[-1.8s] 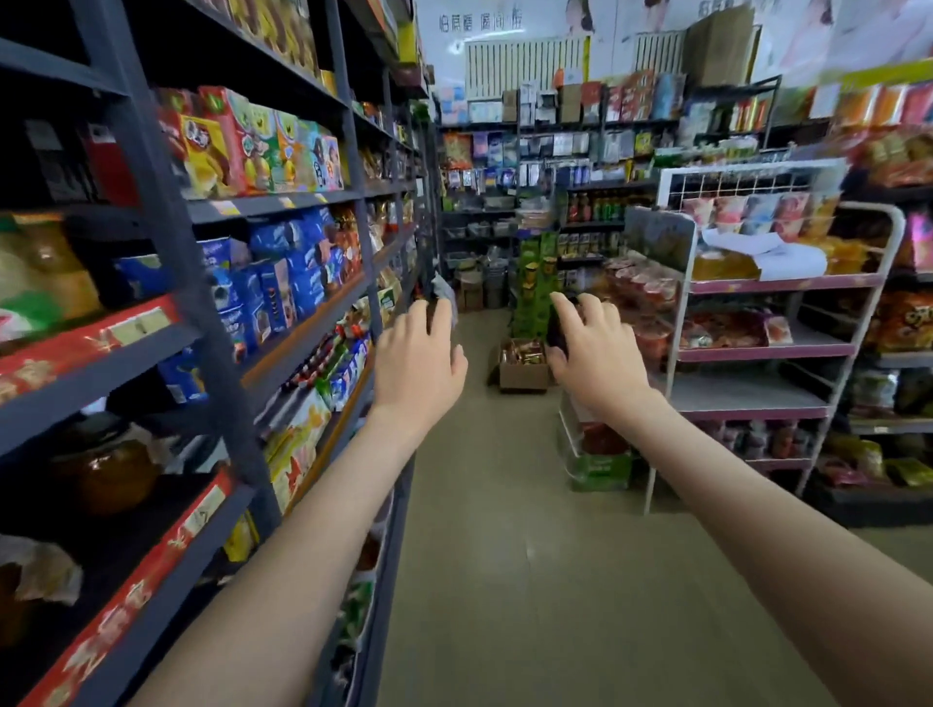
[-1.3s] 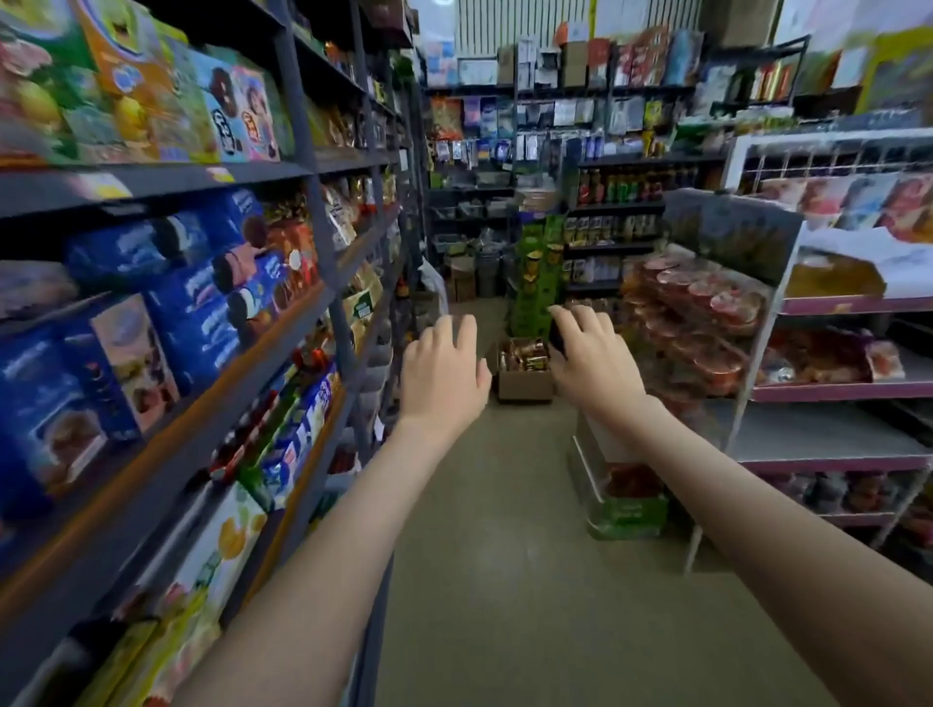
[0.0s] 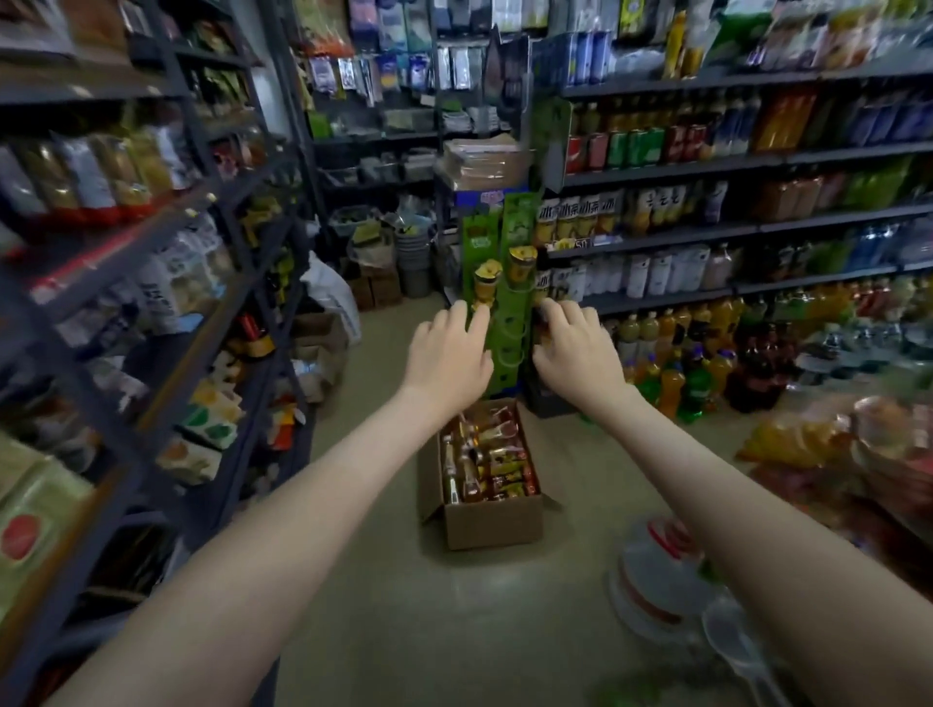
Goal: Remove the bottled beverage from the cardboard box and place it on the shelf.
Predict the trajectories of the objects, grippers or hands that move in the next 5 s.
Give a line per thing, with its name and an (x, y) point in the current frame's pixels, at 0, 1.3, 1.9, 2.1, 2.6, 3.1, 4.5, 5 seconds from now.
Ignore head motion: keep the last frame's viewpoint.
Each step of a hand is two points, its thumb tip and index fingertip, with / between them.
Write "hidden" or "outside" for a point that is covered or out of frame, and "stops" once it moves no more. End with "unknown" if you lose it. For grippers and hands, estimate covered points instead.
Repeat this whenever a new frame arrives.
gold and red energy drink bottle: hidden hidden hidden hidden (495, 427) (495, 427) (504, 437) (498, 333)
gold and red energy drink bottle: hidden hidden hidden hidden (490, 421) (490, 421) (495, 419) (496, 320)
left hand: (487, 349)/(479, 304) (580, 203)/(577, 186) (580, 224)/(568, 212) (551, 250)/(535, 242) (496, 335)/(477, 335) (519, 436)/(499, 443) (510, 428)/(487, 443) (504, 322)/(474, 336)
right hand: (542, 349)/(546, 307) (600, 217)/(600, 201) (591, 226)/(583, 215) (561, 244)/(549, 232) (502, 318)/(482, 314) (509, 425)/(489, 421) (502, 421)/(483, 418) (513, 313)/(489, 315)

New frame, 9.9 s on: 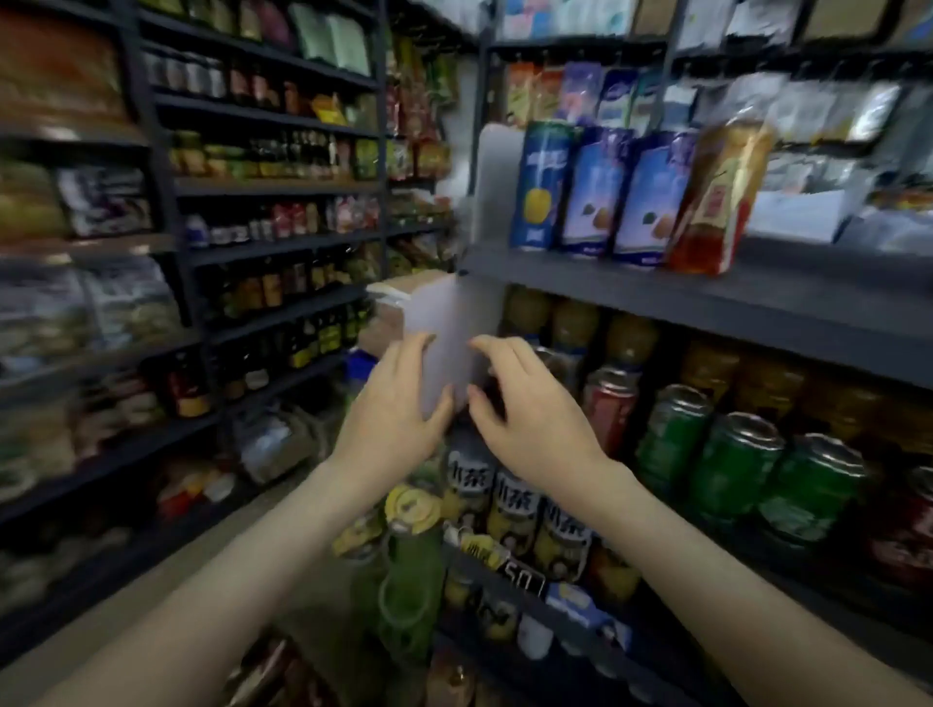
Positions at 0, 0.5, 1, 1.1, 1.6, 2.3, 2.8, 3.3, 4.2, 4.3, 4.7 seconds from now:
gold and red energy drink bottle: hidden outside outside outside outside outside outside outside (365, 518) (449, 503) (735, 381)
gold and red energy drink bottle: hidden outside outside outside outside outside outside outside (417, 537) (517, 538) outside
left hand: (453, 382)/(429, 329) outside outside outside outside outside outside outside (373, 547)/(351, 510) (464, 551)/(443, 495) (852, 468)/(755, 354)
right hand: (468, 386)/(470, 336) (215, 677)/(215, 627) outside outside outside outside outside outside/(221, 697) (392, 587)/(442, 479) (496, 596)/(557, 477) (931, 550)/outside

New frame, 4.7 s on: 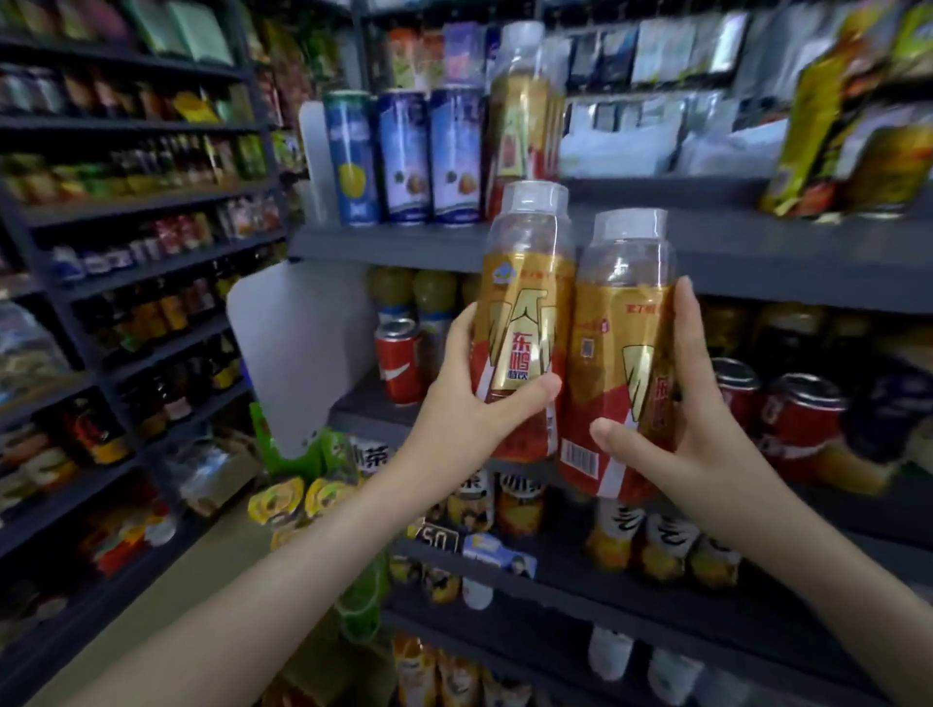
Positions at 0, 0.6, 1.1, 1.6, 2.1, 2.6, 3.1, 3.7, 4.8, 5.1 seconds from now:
gold and red energy drink bottle: (522, 324) (404, 75) (383, 121) (522, 92) (641, 138) (579, 141) (583, 139) (586, 137) (580, 134) (558, 124)
gold and red energy drink bottle: (620, 356) (587, 104) (513, 140) stops
left hand: (557, 376)/(498, 297) (436, 107)/(381, 53) (411, 147)/(363, 102) (551, 152)/(492, 46) (527, 152)/(530, 72) (507, 203)/(530, 120) (512, 203)/(533, 120) (513, 202)/(534, 118) (504, 205)/(527, 132) (462, 229)/(465, 170)
right hand: (594, 426)/(686, 268) (525, 172)/(588, 95) (461, 185)/(541, 121) (506, 132)/(518, 102) (608, 167)/(620, 148) (573, 198)/(580, 78) (568, 188)/(569, 85) (560, 172)/(572, 83) (597, 176)/(592, 80) (549, 178)/(559, 105)

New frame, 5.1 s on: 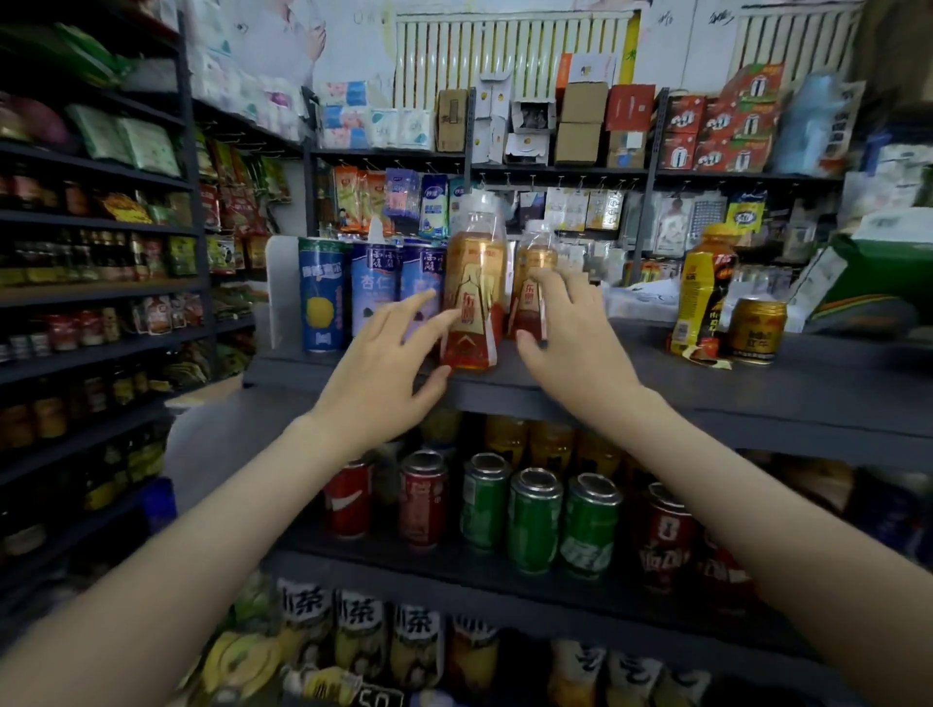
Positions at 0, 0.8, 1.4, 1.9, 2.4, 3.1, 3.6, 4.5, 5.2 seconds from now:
gold and red energy drink bottle: hidden outside outside outside outside outside outside (567, 441) (403, 226)
gold and red energy drink bottle: hidden outside outside outside outside outside outside (761, 513) (544, 278)
left hand: (446, 363)/(448, 311) outside outside outside outside outside outside/(141, 696) (633, 521)/(534, 386) (428, 259)/(391, 203)
right hand: (524, 326)/(532, 269) outside unknown

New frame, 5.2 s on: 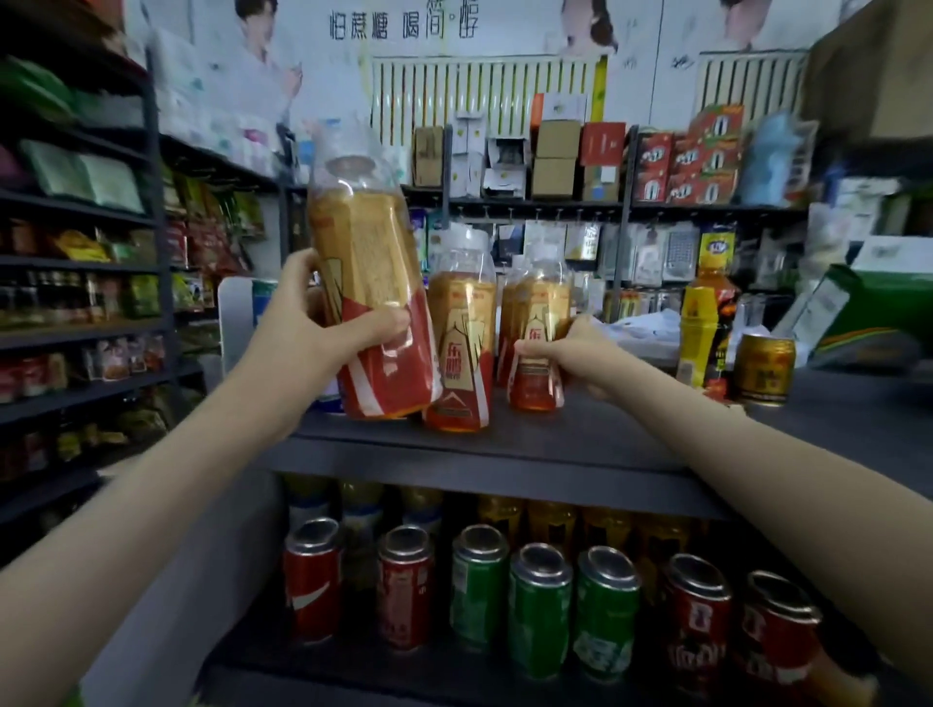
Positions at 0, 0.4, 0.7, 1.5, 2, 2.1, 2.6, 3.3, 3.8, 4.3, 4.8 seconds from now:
gold and red energy drink bottle: (370, 277) (400, 288) (434, 285) (501, 300) (499, 308) (526, 300) (568, 310) (528, 333) stops
gold and red energy drink bottle: (539, 328) (536, 329) (539, 329) (532, 328) (561, 309) (561, 309) (561, 309) hidden hidden hidden hidden
left hand: (404, 317)/(357, 247) (444, 335)/(372, 254) (486, 334)/(393, 245) (554, 334)/(468, 256) (546, 346)/(464, 256) (573, 348)/(495, 251) (515, 337)/(493, 247) (489, 409)/(482, 295) (473, 414)/(480, 307) (471, 417)/(477, 309) (469, 415)/(472, 310)
right hand: (511, 349)/(537, 341) (512, 353)/(540, 343) (520, 359)/(550, 342) (524, 363)/(536, 368) (546, 279)/(531, 303) (528, 298)/(526, 288) (544, 328)/(564, 295) (530, 342)/(549, 282) (523, 348)/(531, 289) (520, 351)/(552, 254) (521, 391)/(516, 290)

